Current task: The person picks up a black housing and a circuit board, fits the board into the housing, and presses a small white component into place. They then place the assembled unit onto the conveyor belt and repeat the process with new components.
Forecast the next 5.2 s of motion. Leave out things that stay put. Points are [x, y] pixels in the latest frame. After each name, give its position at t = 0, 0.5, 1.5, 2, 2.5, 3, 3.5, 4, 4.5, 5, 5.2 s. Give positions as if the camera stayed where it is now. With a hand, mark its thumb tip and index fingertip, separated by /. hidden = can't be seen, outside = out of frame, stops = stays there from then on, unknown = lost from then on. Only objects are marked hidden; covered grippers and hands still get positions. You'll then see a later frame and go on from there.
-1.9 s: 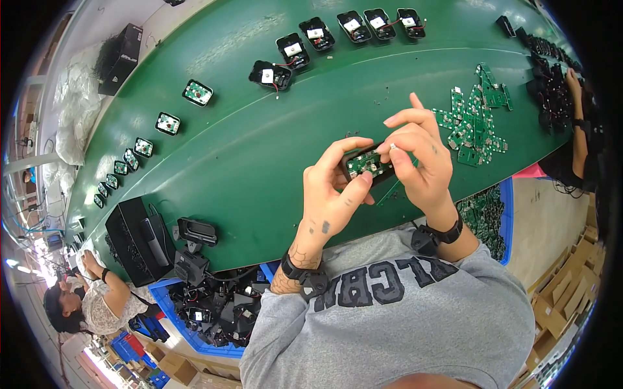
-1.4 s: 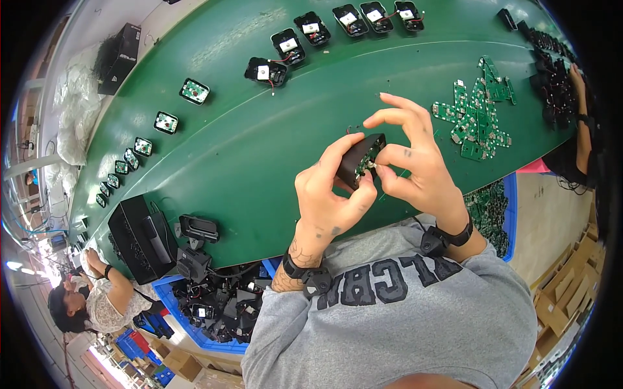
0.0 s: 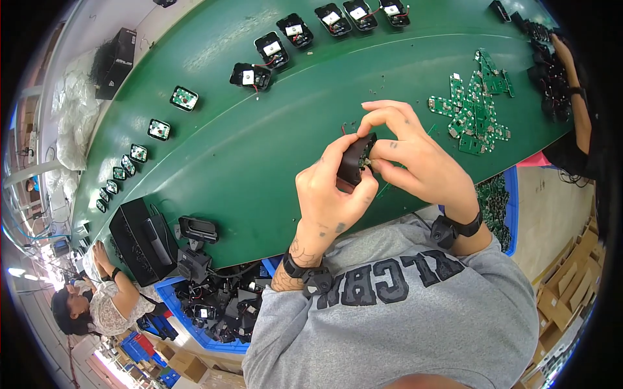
black housing with green circuit board: [356, 160] [367, 167] [369, 150] [195, 121] [179, 105] stops
black plastic housing: [250, 77] [250, 77] [250, 77] [250, 77] [230, 80] [377, 86] [361, 123] [358, 131] [361, 138] [362, 145] [362, 143]
green circuit board: hidden hidden hidden [439, 105] [417, 100] [418, 128] [383, 166] [391, 164] [393, 148] [388, 181] [380, 172]
left hand: [364, 169]/[352, 135] [352, 165]/[371, 155] [342, 139]/[342, 115] [203, 108]/[193, 100] [230, 88]/[217, 87] [317, 106]/[333, 78] [358, 131]/[347, 98] [369, 136]/[352, 105] [366, 146]/[352, 112] [364, 152]/[355, 119] [366, 152]/[355, 119]
right hand: [382, 165]/[387, 163] [397, 170]/[397, 160] [381, 176]/[364, 153] [438, 111]/[440, 96] [427, 104]/[419, 87] [426, 119]/[421, 98] [394, 156]/[397, 139] [400, 152]/[404, 132] [403, 135]/[405, 119] [403, 167]/[409, 150] [392, 164]/[396, 150]

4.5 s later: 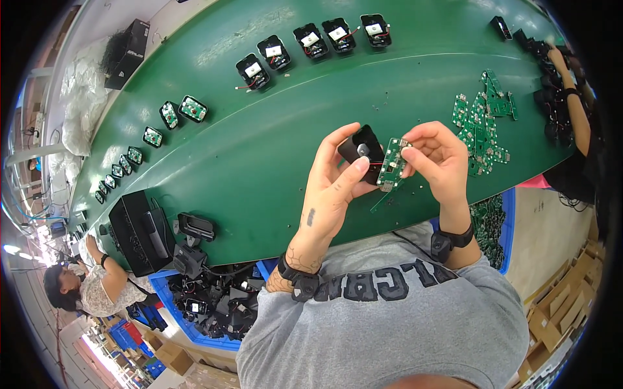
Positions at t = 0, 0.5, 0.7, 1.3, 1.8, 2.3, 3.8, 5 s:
black plastic housing: [361, 153] [362, 161] [361, 159] [370, 173] [380, 179] [386, 177] [374, 164] [373, 167]
green circuit board: [393, 163] [384, 196] [378, 186] [383, 180] [382, 180] [384, 177] [375, 167] [385, 169]
left hand: [367, 161]/[356, 125] [364, 166]/[358, 133] [366, 166]/[358, 133] [362, 172]/[365, 137] [383, 191]/[377, 140] [382, 188]/[382, 145] [371, 175]/[359, 147] [379, 180]/[369, 152]
right hand: [404, 152]/[407, 137] [401, 183]/[408, 168] [391, 180]/[395, 166] [391, 160]/[388, 150] [395, 158]/[395, 130] [387, 176]/[380, 145] [395, 171]/[392, 170] [393, 180]/[396, 183]

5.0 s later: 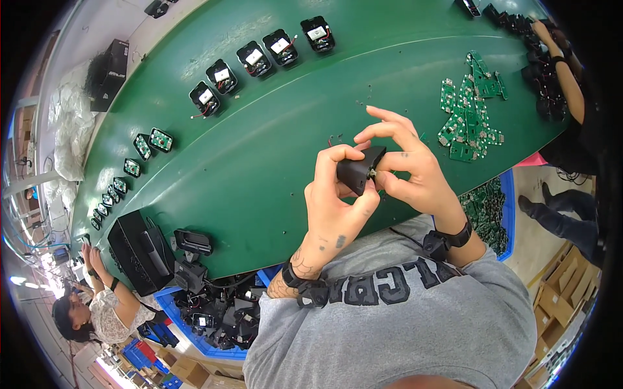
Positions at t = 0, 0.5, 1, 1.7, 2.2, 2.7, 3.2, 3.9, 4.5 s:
black plastic housing: [359, 169] [376, 159] [396, 171] [417, 106] [450, 66] [387, 19] stops
green circuit board: [374, 169] [383, 159] [397, 168] [416, 109] [451, 67] [387, 18] stops
black plastic housing: [204, 99] [204, 99] [204, 99] [204, 99] [204, 99] [204, 99] [215, 103] [329, 128] [363, 139]
green circuit board: hidden hidden hidden hidden hidden hidden hidden [445, 95] [433, 122]
left hand: [368, 181]/[355, 153] [371, 173]/[357, 148] [368, 164]/[379, 153] [386, 117]/[376, 92] [415, 66]/[411, 58] [352, 18]/[343, 11] [219, 100]/[209, 89] [323, 156]/[313, 97] [355, 161]/[360, 103]
right hand: [384, 179]/[387, 182] [391, 158]/[391, 149] [410, 193]/[399, 190] [406, 140]/[409, 127] [440, 119]/[443, 83] [474, 106]/[480, 99] [464, 114]/[466, 97] [444, 107]/[447, 83] [441, 133]/[439, 113]

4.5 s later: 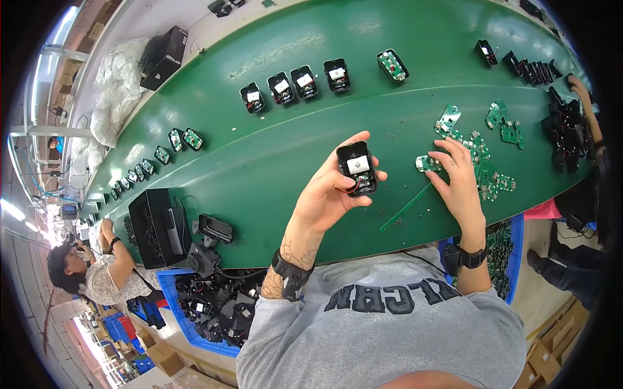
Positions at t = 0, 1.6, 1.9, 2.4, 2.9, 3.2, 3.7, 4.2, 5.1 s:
black plastic housing: [357, 168] [369, 181] [372, 181] [388, 185] [400, 185] [402, 184] [407, 173] [408, 182] [403, 182]
green circuit board: [430, 163] [432, 164] [420, 182] [417, 186] [406, 186] [404, 185] [410, 176] [408, 181] [403, 180]
left hand: [346, 185]/[362, 137] [368, 191]/[372, 154] [371, 192]/[374, 154] [389, 194]/[394, 155] [415, 206]/[408, 154] [411, 204]/[400, 145] [415, 190]/[403, 145] [411, 187]/[402, 157] [401, 188]/[403, 160]
right hand: [436, 174]/[436, 155] [443, 174]/[450, 162] [436, 192]/[434, 170] [419, 165]/[418, 157] [405, 169]/[411, 159] [405, 182]/[401, 153] [412, 195]/[415, 174] [427, 167]/[417, 162] [426, 183]/[419, 185]

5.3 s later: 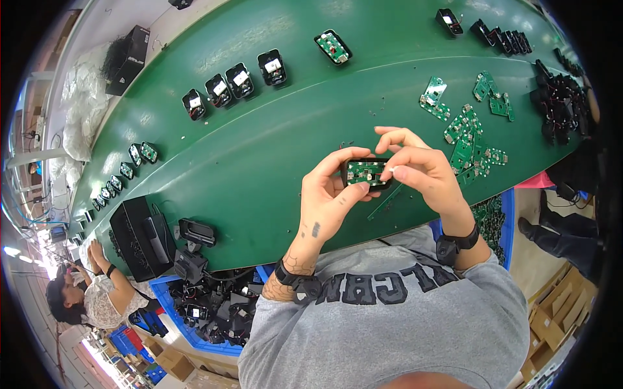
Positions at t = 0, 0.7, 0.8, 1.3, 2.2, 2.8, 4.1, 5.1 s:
black plastic housing: [367, 174] [367, 167] [369, 166] [368, 164] [374, 168] [382, 168] [318, 54] [318, 54]
green circuit board: [368, 174] [374, 168] [374, 167] [376, 165] [373, 168] [381, 169] [318, 53] [318, 53]
black plastic housing: [194, 104] [194, 104] [194, 104] [194, 104] [194, 104] [194, 104] [194, 104] [342, 128]
green circuit board: hidden hidden hidden hidden hidden hidden [454, 97] [422, 143]
left hand: [366, 183]/[366, 149] [372, 180]/[367, 146] [373, 179]/[368, 145] [372, 176]/[367, 142] [355, 163]/[379, 153] [367, 165]/[386, 157] [272, 35]/[259, 18] [324, 131]/[324, 104]
right hand: [393, 177]/[389, 181] [389, 177]/[394, 177] [390, 177]/[395, 177] [385, 174]/[387, 173] [403, 188]/[396, 183] [400, 176]/[396, 178] [450, 100]/[452, 94] [429, 126]/[427, 116]

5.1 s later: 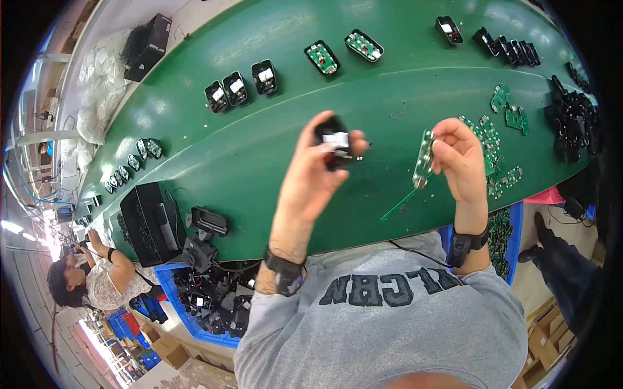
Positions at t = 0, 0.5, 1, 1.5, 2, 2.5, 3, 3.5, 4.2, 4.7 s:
black plastic housing: [334, 143] [383, 161] [387, 164] [398, 165] [407, 167] [407, 163] [406, 164] [407, 161] [400, 155] [406, 152]
green circuit board: [424, 159] [404, 170] [398, 169] [397, 166] [405, 168] [405, 165] [403, 166] [402, 164] [398, 156] [399, 156]
left hand: [320, 143]/[324, 113] [373, 165]/[373, 127] [379, 168]/[378, 129] [399, 190]/[386, 126] [413, 195]/[396, 127] [416, 188]/[391, 121] [411, 187]/[394, 124] [413, 182]/[394, 126] [408, 167]/[393, 131] [398, 166]/[387, 134]
right hand: [433, 142]/[432, 131] [413, 150]/[411, 145] [409, 155]/[406, 144] [409, 149]/[407, 137] [412, 155]/[403, 139] [413, 150]/[402, 134] [412, 160]/[399, 142] [412, 158]/[404, 135] [404, 163]/[409, 157] [411, 160]/[416, 155]

